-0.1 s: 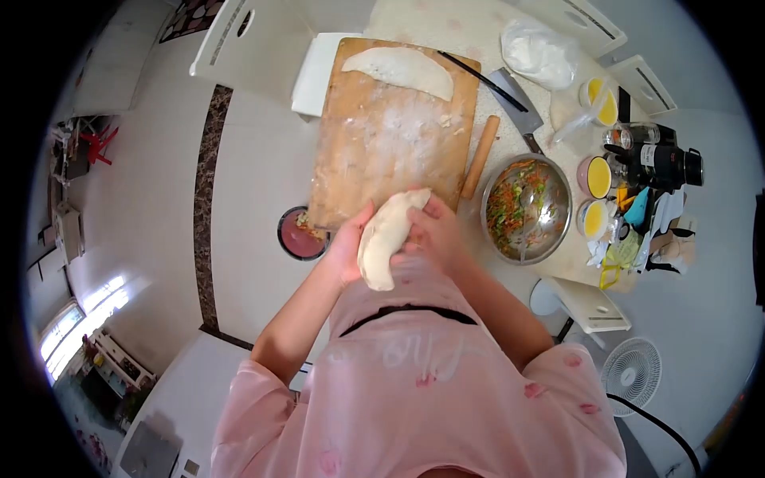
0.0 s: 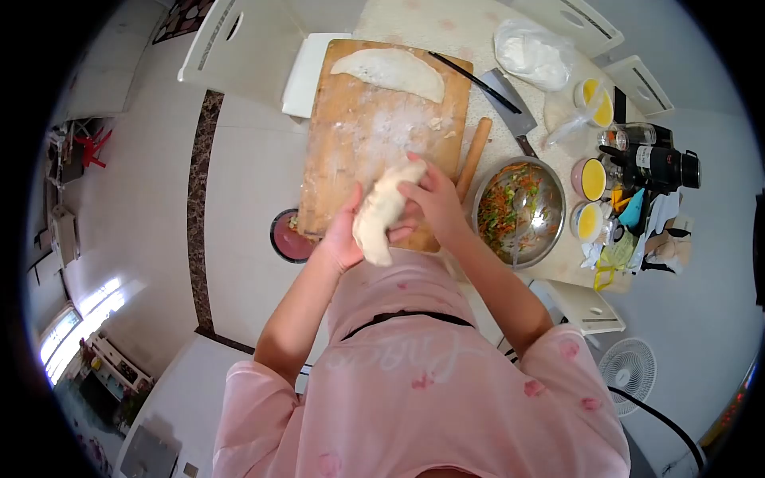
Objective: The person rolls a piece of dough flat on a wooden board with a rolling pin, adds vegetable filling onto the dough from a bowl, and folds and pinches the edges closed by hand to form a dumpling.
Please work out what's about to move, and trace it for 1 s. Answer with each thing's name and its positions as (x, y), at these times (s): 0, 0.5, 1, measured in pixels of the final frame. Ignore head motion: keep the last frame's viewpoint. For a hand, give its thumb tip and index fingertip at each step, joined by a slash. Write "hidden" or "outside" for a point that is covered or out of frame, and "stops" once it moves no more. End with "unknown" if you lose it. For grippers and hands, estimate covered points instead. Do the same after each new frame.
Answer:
folded dough dumpling: (381, 210) (378, 177) (387, 166)
left hand: (354, 184)/(402, 191) (382, 208)/(370, 188) (405, 197)/(395, 160)
right hand: (401, 187)/(405, 160) (409, 207)/(410, 178) (440, 224)/(439, 203)

